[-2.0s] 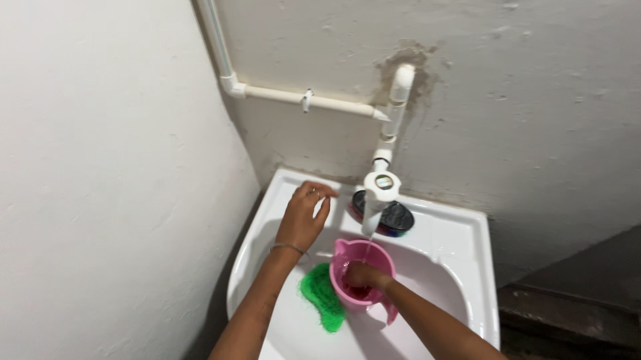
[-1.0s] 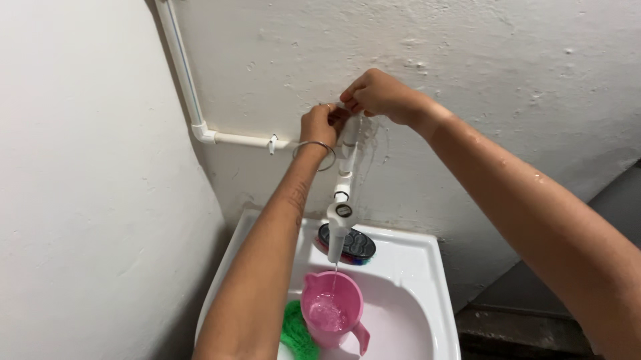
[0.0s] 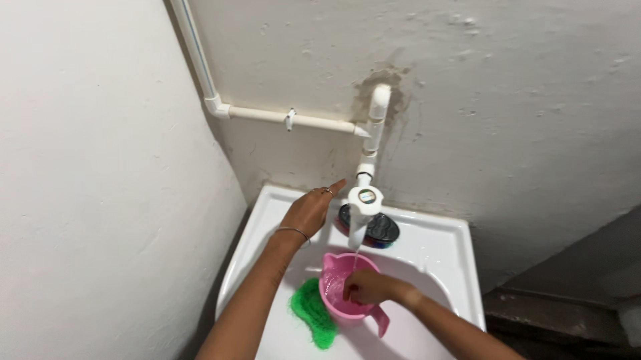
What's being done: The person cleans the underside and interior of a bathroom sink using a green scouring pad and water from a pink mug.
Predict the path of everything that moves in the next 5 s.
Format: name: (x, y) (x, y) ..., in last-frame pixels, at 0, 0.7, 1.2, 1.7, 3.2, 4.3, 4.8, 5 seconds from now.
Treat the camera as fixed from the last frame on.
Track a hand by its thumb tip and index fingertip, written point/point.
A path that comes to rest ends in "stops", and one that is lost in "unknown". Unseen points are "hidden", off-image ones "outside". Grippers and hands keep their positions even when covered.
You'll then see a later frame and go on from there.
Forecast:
left hand: (318, 202)/(344, 176) (317, 186)/(328, 182) (372, 124)/(369, 108) (356, 148)/(353, 140) (375, 199)/(375, 185) (329, 286)/(335, 265) (325, 274)/(330, 272) (341, 213)/(345, 216)
right hand: (352, 295)/(348, 299) (384, 213)/(396, 221) (386, 73)/(383, 66) (363, 152)/(367, 152) (371, 158)/(370, 186) (338, 289)/(340, 287) (356, 308)/(372, 308) (370, 231)/(391, 235)

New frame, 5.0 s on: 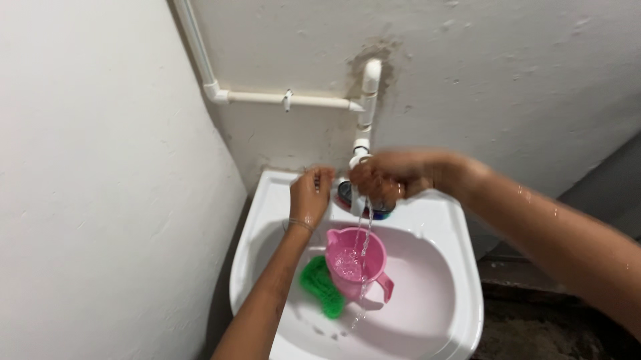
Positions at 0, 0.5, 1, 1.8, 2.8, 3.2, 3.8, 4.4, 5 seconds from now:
left hand: (330, 171)/(333, 174) (343, 90)/(358, 71) (339, 128)/(347, 127) (343, 158)/(356, 158) (344, 157)/(357, 157) (347, 156)/(363, 157) (334, 160)/(348, 161) (327, 177)/(327, 167) (286, 296)/(285, 281)
right hand: (356, 177)/(373, 175) (361, 25)/(360, 46) (366, 149)/(364, 159) (333, 260)/(338, 258) (347, 252)/(343, 257) (335, 262)/(334, 267) (433, 237)/(432, 255) (389, 328)/(386, 337) (353, 245)/(351, 247)

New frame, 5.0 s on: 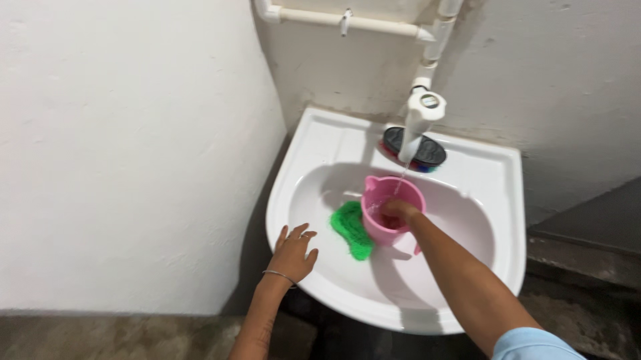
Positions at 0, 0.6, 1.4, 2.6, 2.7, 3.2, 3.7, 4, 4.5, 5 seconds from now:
left hand: (315, 251)/(314, 235) (315, 249)/(317, 235) (310, 258)/(312, 241) (306, 247)/(310, 231) (307, 249)/(310, 233) (308, 253)/(306, 224) (308, 253)/(309, 230) (304, 248)/(306, 224) (262, 242)/(268, 211) (285, 244)/(271, 214)
right hand: (383, 206)/(380, 207) (304, 155)/(293, 162) (378, 197)/(373, 202) (300, 172)/(298, 148) (313, 200)/(301, 185) (462, 225)/(471, 169) (362, 214)/(363, 221) (372, 185)/(376, 200) (286, 190)/(277, 203) (348, 287)/(349, 297)

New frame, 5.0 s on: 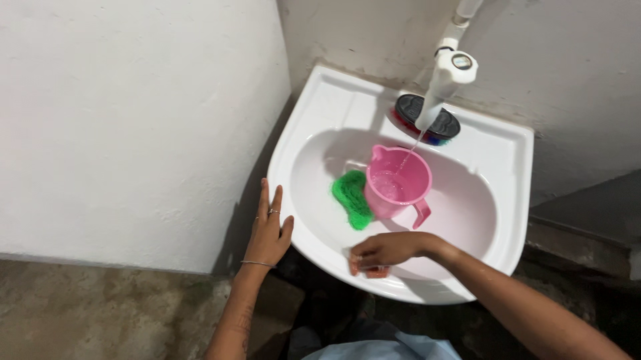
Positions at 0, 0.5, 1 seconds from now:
right hand: (357, 264)/(357, 274) (384, 176)/(382, 183) (334, 186)/(328, 199)

